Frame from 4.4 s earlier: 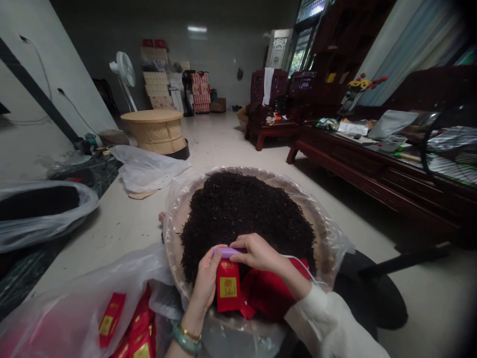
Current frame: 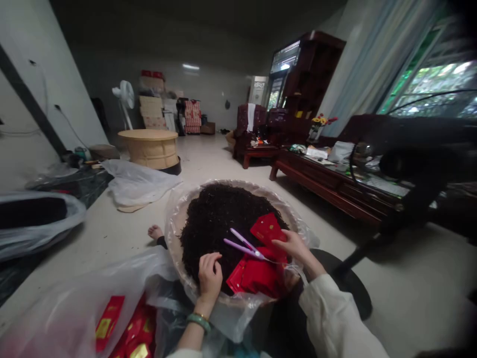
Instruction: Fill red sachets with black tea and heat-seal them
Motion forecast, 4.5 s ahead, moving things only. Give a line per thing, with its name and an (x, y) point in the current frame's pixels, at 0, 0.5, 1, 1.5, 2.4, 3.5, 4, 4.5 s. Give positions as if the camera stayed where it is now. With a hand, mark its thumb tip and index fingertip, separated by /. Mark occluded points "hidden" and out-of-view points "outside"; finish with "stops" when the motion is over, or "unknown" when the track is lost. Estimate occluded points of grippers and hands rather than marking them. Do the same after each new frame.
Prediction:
red sachet with gold label: hidden (265, 242) (250, 239) (239, 248) (227, 253) (230, 256) (229, 249) (226, 253)
small stack of red sachets: hidden (256, 234) (253, 213) stops
left hand: (214, 261)/(222, 257) (215, 261)/(223, 257) (225, 244)/(224, 240) (238, 252)/(234, 248) (230, 250)/(228, 253) (225, 251)/(230, 253) (226, 261)/(227, 239) (219, 265)/(226, 245)

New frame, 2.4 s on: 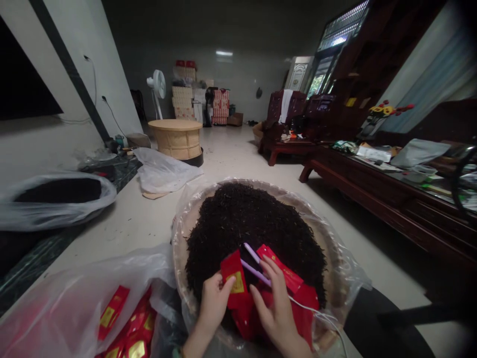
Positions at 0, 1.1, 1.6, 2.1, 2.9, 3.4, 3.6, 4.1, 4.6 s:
purple heat sealer: (261, 271) (261, 271) (261, 271) (261, 271) (275, 245) (284, 250) stops
red sachet with gold label: (235, 278) (238, 290) (238, 278) (233, 279) (204, 267) (204, 262) (207, 260) (213, 258) (225, 256)
left hand: (239, 277)/(236, 277) (231, 281)/(238, 285) (233, 290)/(237, 262) (223, 289)/(235, 267) (209, 269)/(203, 254) (209, 265)/(201, 251) (211, 264)/(203, 250) (215, 263)/(209, 247) (225, 261)/(222, 245)
right hand: (253, 285)/(254, 265) (234, 301)/(233, 303) (239, 281)/(226, 277) (240, 279)/(224, 275) (269, 253)/(273, 233) (214, 282)/(214, 256) (222, 276)/(222, 258) (242, 232)/(240, 231) (265, 224)/(252, 221)

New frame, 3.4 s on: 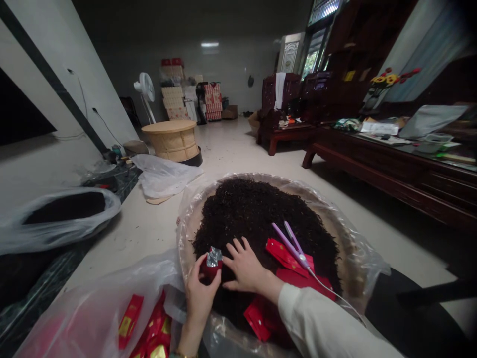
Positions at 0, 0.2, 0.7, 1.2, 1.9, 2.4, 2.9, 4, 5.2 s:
red sachet with gold label: (211, 266) (214, 263) (220, 260) (232, 257) (234, 257) (233, 255) (223, 256) (232, 257) (234, 264)
left hand: (216, 268)/(207, 254) (218, 267)/(209, 253) (223, 265)/(215, 249) (233, 263)/(228, 246) (237, 261)/(229, 243) (235, 259)/(227, 244) (226, 259)/(218, 245) (232, 261)/(228, 246) (238, 267)/(229, 248)
right hand: (223, 284)/(222, 257) (232, 278)/(230, 258) (246, 231)/(245, 229) (270, 219)/(256, 218) (261, 223)/(236, 224) (257, 230)/(244, 220) (249, 269)/(238, 262) (239, 251)/(230, 241) (242, 259)/(237, 260)

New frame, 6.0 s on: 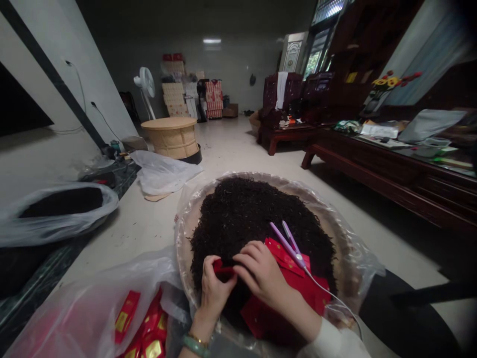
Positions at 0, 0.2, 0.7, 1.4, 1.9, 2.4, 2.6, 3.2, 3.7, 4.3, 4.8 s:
red sachet with gold label: (223, 270) (223, 275) (224, 274) (233, 264) (234, 265) (232, 263) (236, 261) (238, 266) (236, 271) (245, 275) (248, 293)
left hand: (230, 270)/(219, 259) (227, 274)/(220, 262) (230, 271)/(221, 252) (233, 270)/(232, 253) (232, 268)/(231, 254) (241, 280)/(234, 256) (242, 277)/(235, 263) (247, 277)/(243, 270) (245, 275)/(240, 264) (254, 295)/(249, 279) (261, 283)/(254, 275)
right hand: (238, 262)/(234, 257) (247, 260)/(235, 241) (251, 257)/(240, 256) (237, 247)/(241, 241) (238, 252)/(229, 246) (245, 254)/(235, 245) (242, 263)/(240, 260) (242, 268)/(244, 268) (255, 246)/(250, 245) (238, 256)/(250, 266) (237, 253)/(249, 262)

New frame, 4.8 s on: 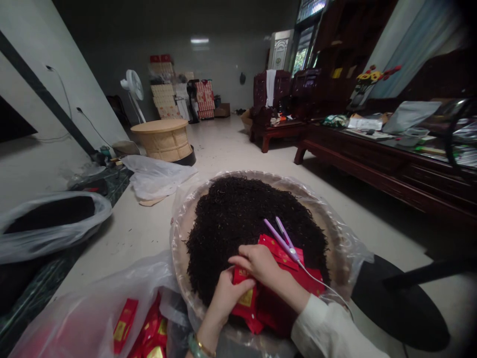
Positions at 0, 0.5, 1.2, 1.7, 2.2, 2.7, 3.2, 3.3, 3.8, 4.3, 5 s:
purple heat sealer: (284, 241) (279, 232) (251, 264) (249, 263) (252, 266) (252, 266) (252, 265) (252, 265) (252, 265) (268, 245) (273, 257)
red sachet with gold label: (244, 290) (238, 282) (245, 290) (244, 292) (241, 290) (241, 292) (241, 293) (241, 293) (242, 292) (238, 293) (237, 303)
left hand: (256, 280)/(250, 273) (248, 273)/(243, 268) (256, 281)/(251, 272) (245, 269)/(248, 265) (244, 267)/(244, 257) (246, 265)/(247, 261) (245, 265)/(247, 260) (245, 264)/(247, 260) (248, 265)/(247, 259) (240, 260)/(238, 261) (235, 265)/(234, 275)
right hand: (232, 252)/(244, 260) (276, 234)/(279, 227) (248, 271)/(242, 266) (248, 268)/(243, 266) (250, 270)/(245, 270) (245, 270)/(246, 267) (244, 270)/(246, 269) (244, 270)/(246, 268) (245, 268)/(246, 267) (260, 247)/(261, 241) (241, 267)/(243, 279)

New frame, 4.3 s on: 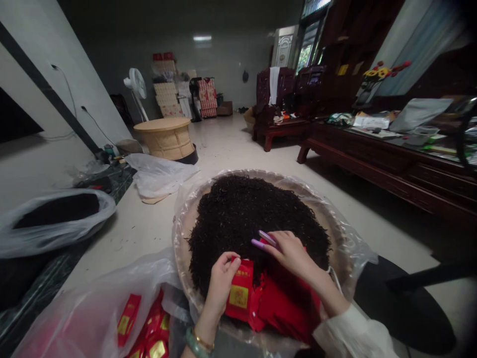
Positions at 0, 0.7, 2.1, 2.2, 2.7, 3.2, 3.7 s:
purple heat sealer: (269, 244) (268, 253) stops
red sachet with gold label: (239, 290) (238, 300) hidden hidden hidden hidden hidden
red sachet with gold label: hidden (285, 249) (285, 250) (285, 248) (242, 271) (237, 270) (238, 276)
left hand: (241, 258)/(239, 259) (236, 262)/(236, 273) (235, 261)/(234, 263) (235, 262)/(234, 263) (236, 267)/(242, 259) (238, 266)/(238, 259) (240, 264)/(242, 260)
right hand: (261, 245)/(262, 240) (242, 265)/(244, 277) (291, 252)/(290, 241) (297, 245)/(293, 240) (260, 261)/(252, 265) (249, 259)/(244, 240) (248, 263)/(243, 263)

